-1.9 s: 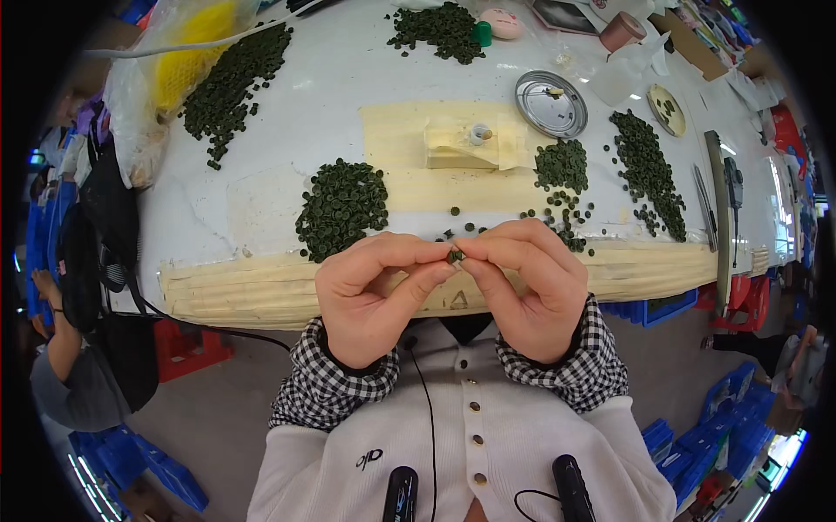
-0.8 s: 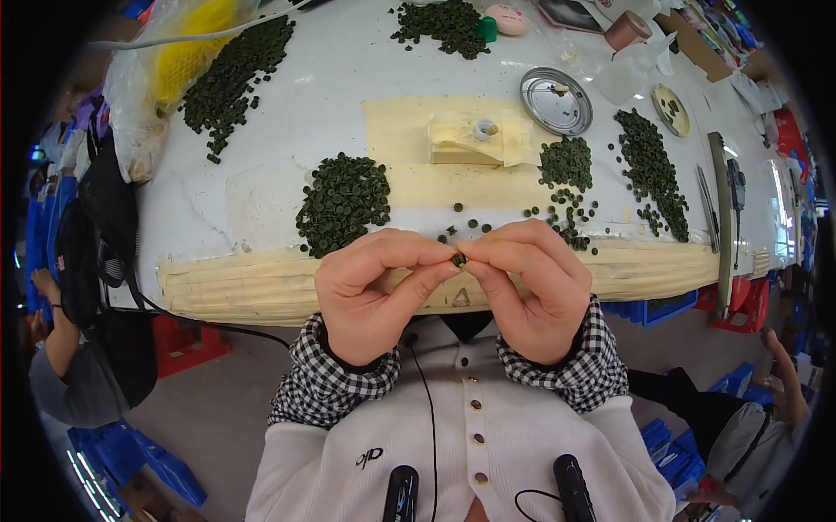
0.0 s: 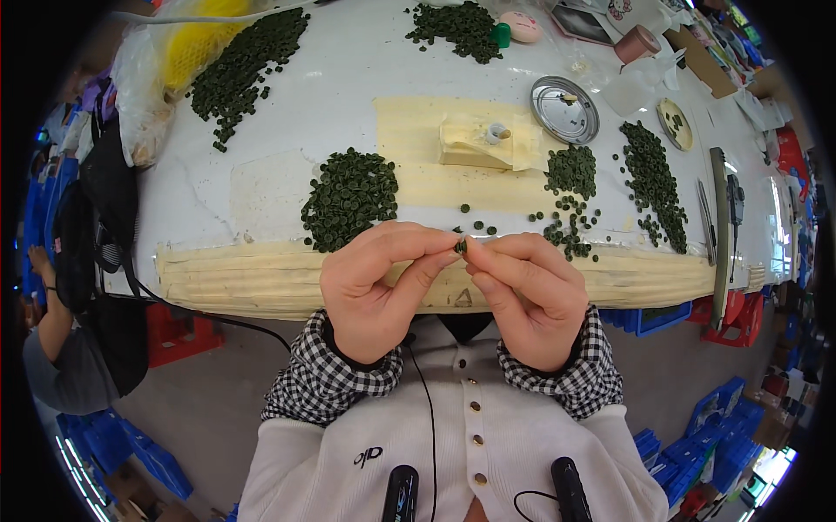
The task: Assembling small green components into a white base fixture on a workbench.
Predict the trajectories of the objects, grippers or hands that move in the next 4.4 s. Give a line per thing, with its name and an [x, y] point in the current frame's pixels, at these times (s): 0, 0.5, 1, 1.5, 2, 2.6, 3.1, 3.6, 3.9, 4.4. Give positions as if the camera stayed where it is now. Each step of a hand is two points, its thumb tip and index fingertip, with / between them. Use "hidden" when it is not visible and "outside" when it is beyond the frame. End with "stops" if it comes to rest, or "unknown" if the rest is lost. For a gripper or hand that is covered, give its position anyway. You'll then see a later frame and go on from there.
small green wheel component: [461, 247] [459, 251] [455, 246] [446, 229] [446, 222] [450, 223] [446, 221] [442, 219] [430, 214] [438, 219]
needle glue applicator: [503, 134] [503, 134] [503, 134] [503, 134] [498, 133] [490, 195] [490, 196] [521, 125] [511, 131] [511, 131]
left hand: [441, 256]/[444, 238] [440, 260]/[443, 243] [438, 258]/[438, 239] [426, 240]/[431, 224] [433, 237]/[433, 216] [432, 235]/[435, 217] unknown
right hand: [475, 278]/[467, 240] [471, 281]/[463, 244] [474, 283]/[463, 240] [501, 246]/[495, 207] [510, 150]/[516, 131] [492, 196]/[496, 192] [471, 206]/[483, 191] [526, 128]/[539, 124] [525, 164]/[531, 120] [472, 260]/[447, 218]

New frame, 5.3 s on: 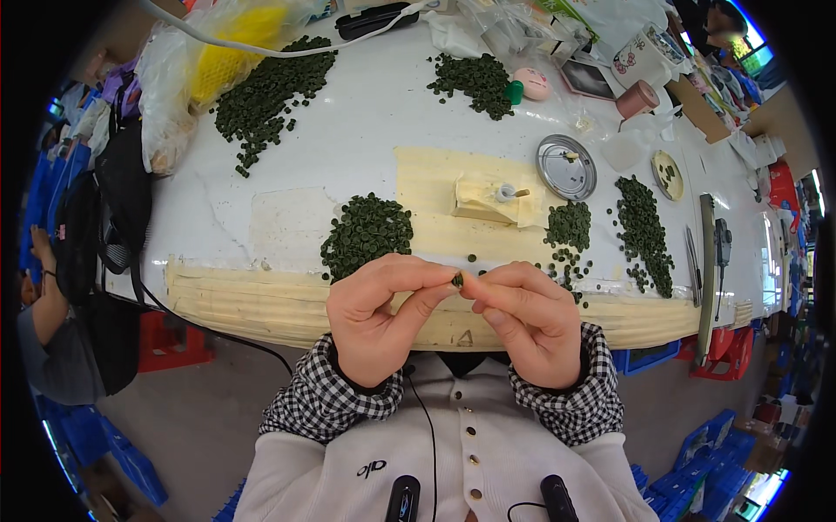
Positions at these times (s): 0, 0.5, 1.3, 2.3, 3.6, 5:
small green wheel component: [458, 281] [465, 272] [469, 260] stops
small green wheel component: hidden hidden hidden [403, 259] [489, 305] [491, 297]
left hand: [442, 289]/[446, 276] [446, 282]/[449, 268] [422, 265]/[417, 265] [391, 256]/[385, 253] [473, 315]/[478, 291] [467, 320]/[487, 306]
right hand: [482, 312]/[463, 278] [508, 289]/[494, 252] [530, 280]/[522, 254] [537, 275]/[545, 268] [504, 309]/[492, 301] [495, 298]/[496, 293]

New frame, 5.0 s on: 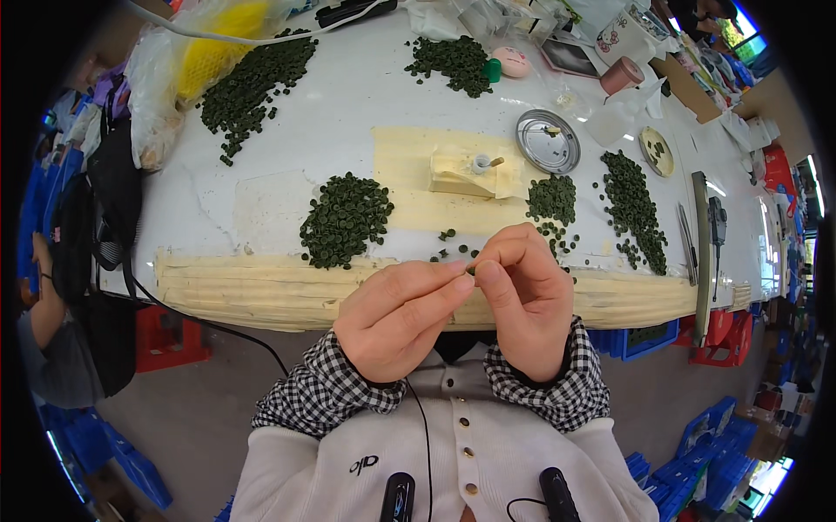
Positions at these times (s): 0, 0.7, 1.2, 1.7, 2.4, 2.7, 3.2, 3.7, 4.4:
left hand: [448, 297]/[465, 278] [443, 287]/[463, 272] [447, 282]/[439, 240] [450, 293]/[448, 273] [445, 282]/[444, 263] [440, 279]/[441, 264] [442, 279]/[444, 262] [444, 280]/[443, 264] [437, 281]/[441, 264]
right hand: [474, 271]/[475, 266] [485, 279]/[480, 261] [482, 287]/[475, 265] [476, 283]/[474, 266] [475, 289]/[469, 261] [468, 298]/[462, 264] stops

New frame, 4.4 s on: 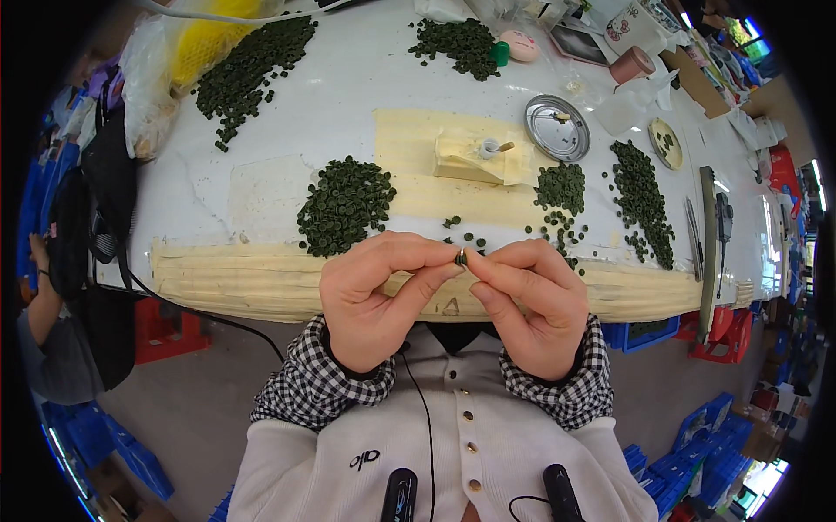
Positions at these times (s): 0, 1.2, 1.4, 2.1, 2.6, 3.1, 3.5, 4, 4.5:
needle glue applicator: [504, 146] [504, 180] [494, 188] [528, 137] [502, 150] stops
small green wheel component: [461, 258] [450, 219] [448, 220] [447, 220] [441, 218] [442, 221] [442, 225] [430, 237] [430, 237]
left hand: [442, 270]/[447, 253] [433, 230]/[434, 210] [434, 229]/[435, 210] [429, 231]/[430, 212] [428, 234]/[426, 211] [427, 234]/[431, 211] [421, 238]/[424, 223] [396, 244]/[404, 226] [382, 238]/[381, 228]
right hand: [475, 287]/[469, 252] [508, 180]/[513, 162] [501, 190]/[493, 181] [537, 142]/[543, 135] [503, 212]/[499, 176] [472, 259]/[454, 211] [535, 232]/[539, 206] [533, 244]/[540, 232] [529, 244]/[536, 232]

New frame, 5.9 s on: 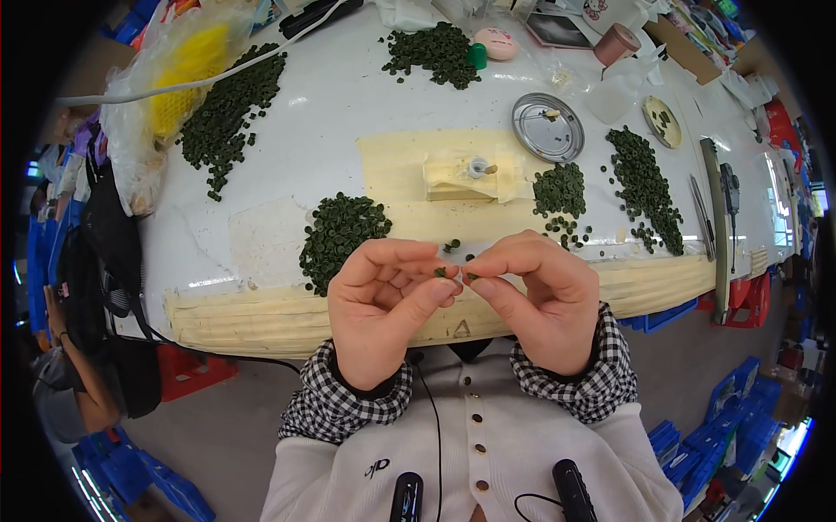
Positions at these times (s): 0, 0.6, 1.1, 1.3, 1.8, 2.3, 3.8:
small green wheel component: [440, 273] [458, 279] [453, 279] stops
left hand: [438, 290]/[435, 259] [446, 295]/[442, 273] [440, 291]/[443, 274] [438, 294]/[440, 275] stops
right hand: [479, 285]/[472, 267] [469, 287]/[469, 266] [475, 295]/[464, 272] [476, 296]/[461, 275] stops

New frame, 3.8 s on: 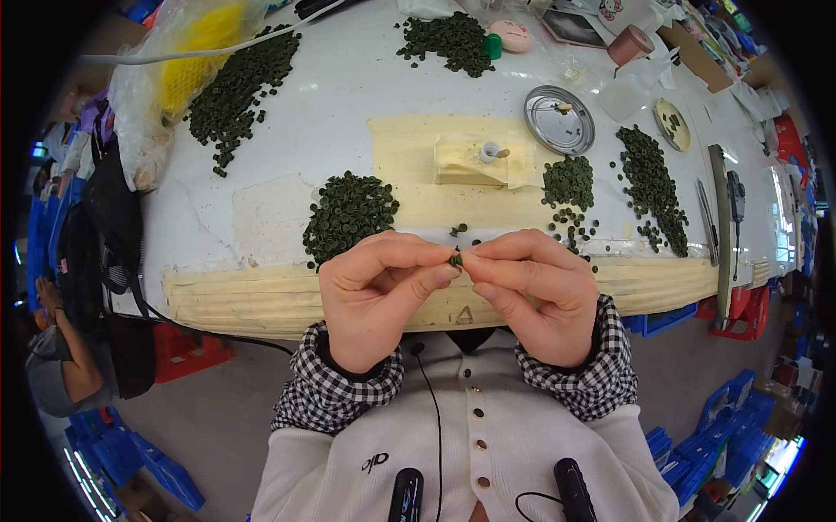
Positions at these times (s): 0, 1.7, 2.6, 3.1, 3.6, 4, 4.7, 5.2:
needle glue applicator: [502, 154] [478, 240] [485, 147] stops
small green wheel component: [456, 260] hidden [446, 249] [442, 247] [442, 249] [445, 247] [439, 241] [439, 241]
right hand: [482, 286]/[465, 260] [480, 231]/[483, 221] [518, 158]/[528, 135] [473, 278]/[456, 240] [471, 282]/[451, 244] [492, 272]/[478, 225] [586, 254]/[592, 232] [575, 243]/[581, 225]

